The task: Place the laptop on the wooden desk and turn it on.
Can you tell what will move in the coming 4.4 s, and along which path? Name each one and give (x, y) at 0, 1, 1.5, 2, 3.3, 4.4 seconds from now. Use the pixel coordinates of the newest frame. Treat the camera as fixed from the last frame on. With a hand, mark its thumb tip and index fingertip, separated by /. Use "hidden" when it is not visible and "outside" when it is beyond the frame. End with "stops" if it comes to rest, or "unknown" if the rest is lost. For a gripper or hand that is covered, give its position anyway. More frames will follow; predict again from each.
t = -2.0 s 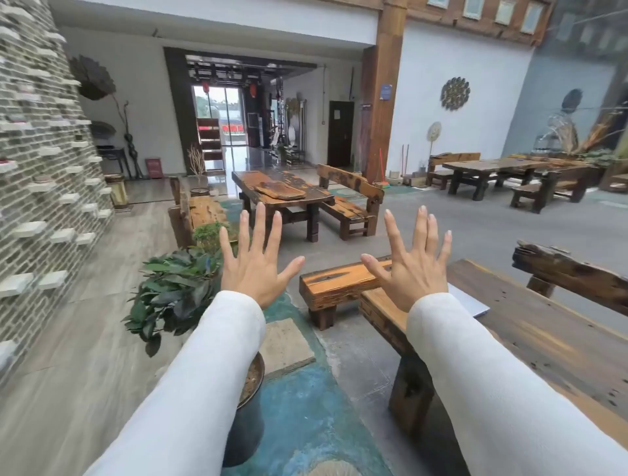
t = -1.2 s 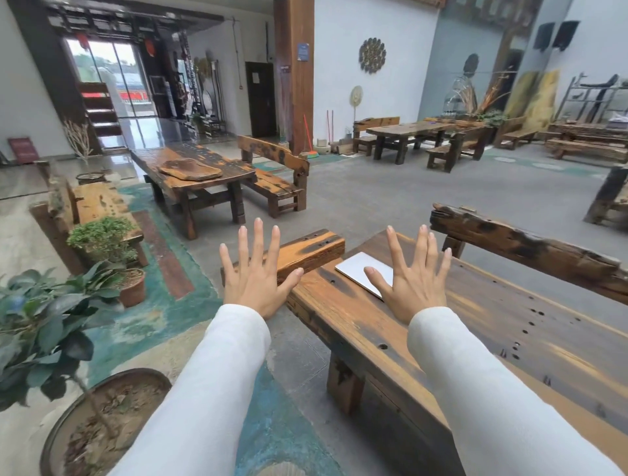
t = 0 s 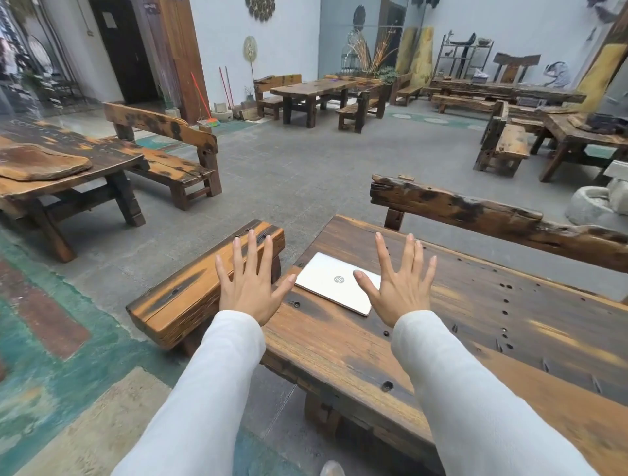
silver HP laptop: (339, 281) (339, 281) (339, 281) (339, 281) (342, 263) (370, 260)
left hand: (291, 272)/(265, 236) (308, 237)/(292, 220) (302, 228)/(293, 217) (310, 243)/(301, 240) (313, 239)/(307, 248) (333, 224)/(336, 230)
right hand: (360, 269)/(383, 234) (361, 243)/(375, 227) (346, 241)/(362, 233) (350, 259)/(368, 259) (373, 262)/(384, 275) (415, 283)/(421, 280)

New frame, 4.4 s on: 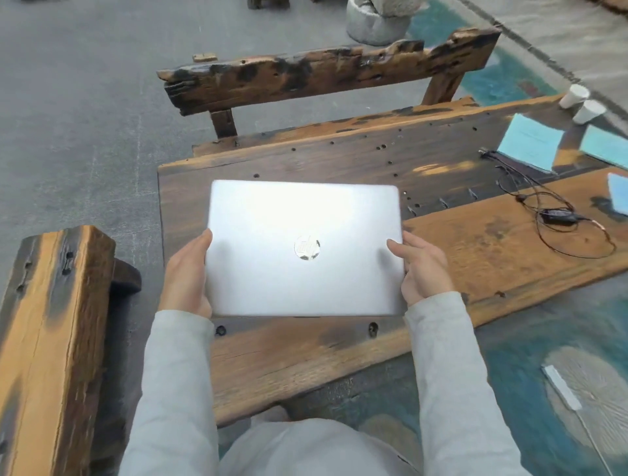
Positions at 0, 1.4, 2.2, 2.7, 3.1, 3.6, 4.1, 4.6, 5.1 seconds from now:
silver HP laptop: (306, 248) (599, 274) (570, 192) (530, 176) (518, 186) (495, 205) (473, 207) (464, 204) (466, 203)
left hand: (210, 231)/(217, 231) (515, 212)/(517, 229) (505, 153)/(503, 167) (482, 155)/(477, 165) (483, 172)/(461, 190) (464, 199)/(452, 205) (443, 204)/(433, 211) (435, 201)/(425, 207) (435, 203)/(424, 211)
right hand: (385, 244)/(384, 232) outside outside (587, 153)/(574, 161) (559, 158)/(552, 163) (532, 189)/(525, 192) (511, 193)/(503, 190) (498, 187)/(493, 186) (501, 186)/(502, 183)

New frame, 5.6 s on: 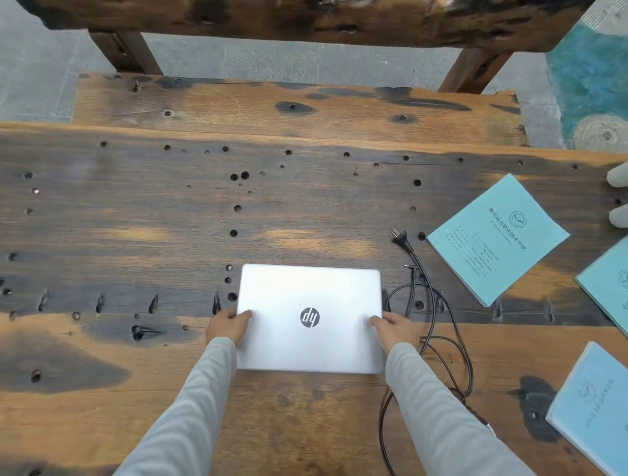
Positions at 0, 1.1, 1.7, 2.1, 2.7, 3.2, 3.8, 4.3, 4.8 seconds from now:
silver HP laptop: (310, 318) (310, 316) (311, 314) (311, 314) (312, 314) (312, 312) (312, 311) (305, 317) (307, 291)
left hand: (248, 312)/(239, 315) (242, 352)/(239, 347) (241, 339)/(234, 341) (234, 339)/(234, 342) (251, 363)/(234, 349) (262, 400)/(264, 362) (267, 390)/(267, 354) (265, 385)/(266, 346) (266, 386)/(265, 346)
right hand: (370, 319)/(373, 315) (373, 359)/(373, 352) (397, 332)/(377, 344) (394, 341)/(380, 343) (339, 357)/(328, 364) (335, 355)/(333, 364) (334, 350)/(333, 360) (352, 292)/(361, 302) (377, 184)/(374, 207)

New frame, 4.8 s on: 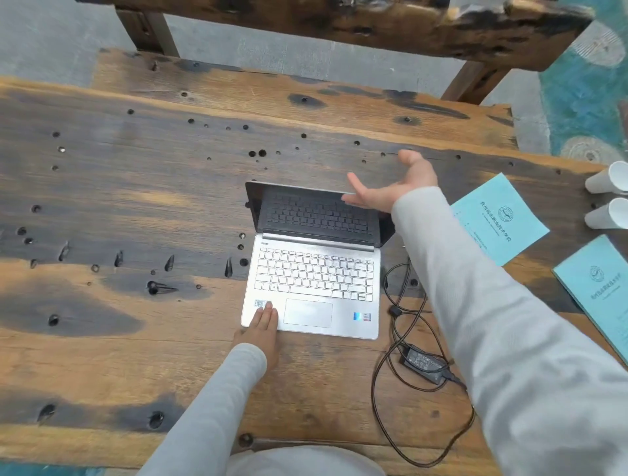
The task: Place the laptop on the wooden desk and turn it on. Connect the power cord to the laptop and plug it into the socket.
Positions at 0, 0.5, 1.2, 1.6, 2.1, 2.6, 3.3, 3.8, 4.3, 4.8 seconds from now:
black power cord with adapter: (412, 343) (412, 343) (412, 343) (412, 343) (412, 343) (473, 350) (469, 325) (459, 330) (463, 317) (465, 313)
left hand: (272, 342)/(272, 308) (268, 340)/(272, 307) (273, 333)/(275, 303) (298, 330)/(301, 300) (376, 354)/(365, 323) (414, 342)/(404, 328) (436, 341)/(427, 325) (402, 289)/(404, 285) (375, 274)/(378, 262) (373, 270)/(372, 264)
right hand: (392, 155)/(385, 181) (395, 125)/(368, 164) (388, 163)/(370, 182) (446, 261)/(439, 260) (454, 305)/(449, 305) (424, 292)/(423, 292) (417, 256)/(421, 255) (425, 265)/(425, 248) (399, 269)/(398, 259) (391, 262)/(389, 264)

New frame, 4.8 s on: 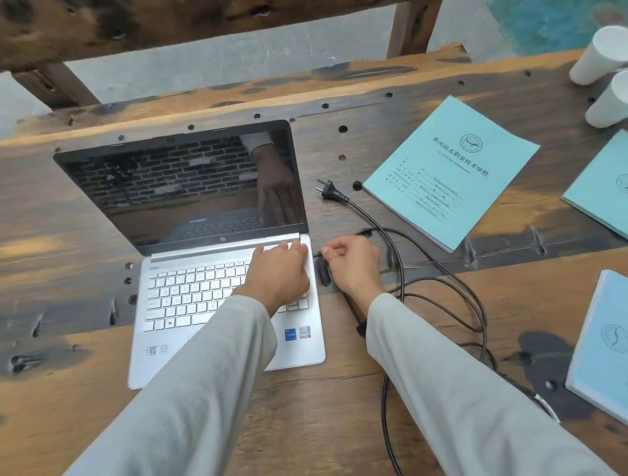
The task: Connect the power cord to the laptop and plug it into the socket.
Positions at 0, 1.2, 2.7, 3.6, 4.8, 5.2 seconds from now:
black power cord with adapter: (404, 290) (405, 293) (437, 340) hidden hidden hidden
left hand: (296, 264)/(298, 256) (304, 265)/(301, 256) (408, 272)/(427, 257) unknown
right hand: (325, 247)/(324, 250) (321, 242)/(317, 240) (391, 159)/(393, 168) unknown

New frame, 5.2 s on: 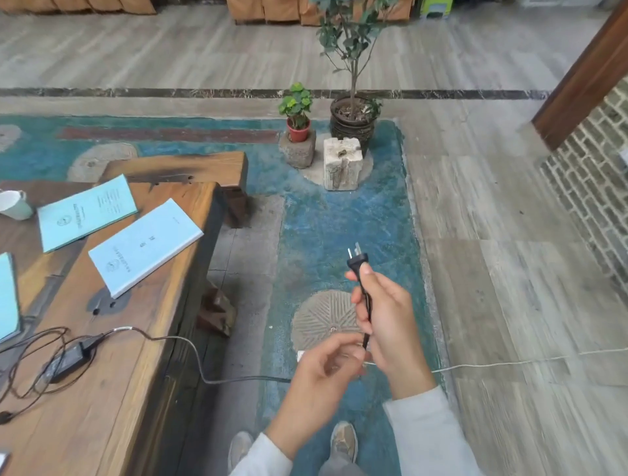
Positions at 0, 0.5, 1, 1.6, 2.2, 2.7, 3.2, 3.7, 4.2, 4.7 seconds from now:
black power cord with adapter: (365, 294) (341, 319) (331, 341) (321, 349) (318, 329) (319, 295) (342, 290) (385, 309) (404, 319) (395, 317)
white power strip: (302, 356) (302, 356) (302, 356) (314, 356) (317, 337) (316, 271) (349, 268) (404, 298) (417, 311) (408, 311)
left hand: (362, 355)/(370, 342) (331, 326)/(340, 331) (315, 333)/(315, 339) (303, 362)/(303, 348) (312, 344)/(305, 334) (306, 269)/(301, 265) (325, 256)/(326, 250) (371, 280)/(373, 272) (386, 291)/(388, 282) (382, 293)/(387, 282)
right hand: (363, 267)/(346, 276) (342, 306)/(335, 317) (333, 334)/(325, 340) (323, 344)/(315, 347) (319, 323)/(310, 327) (321, 289)/(310, 293) (345, 288)/(332, 292) (397, 313)/(376, 326) (414, 322)/(399, 343) (404, 316)/(390, 340)

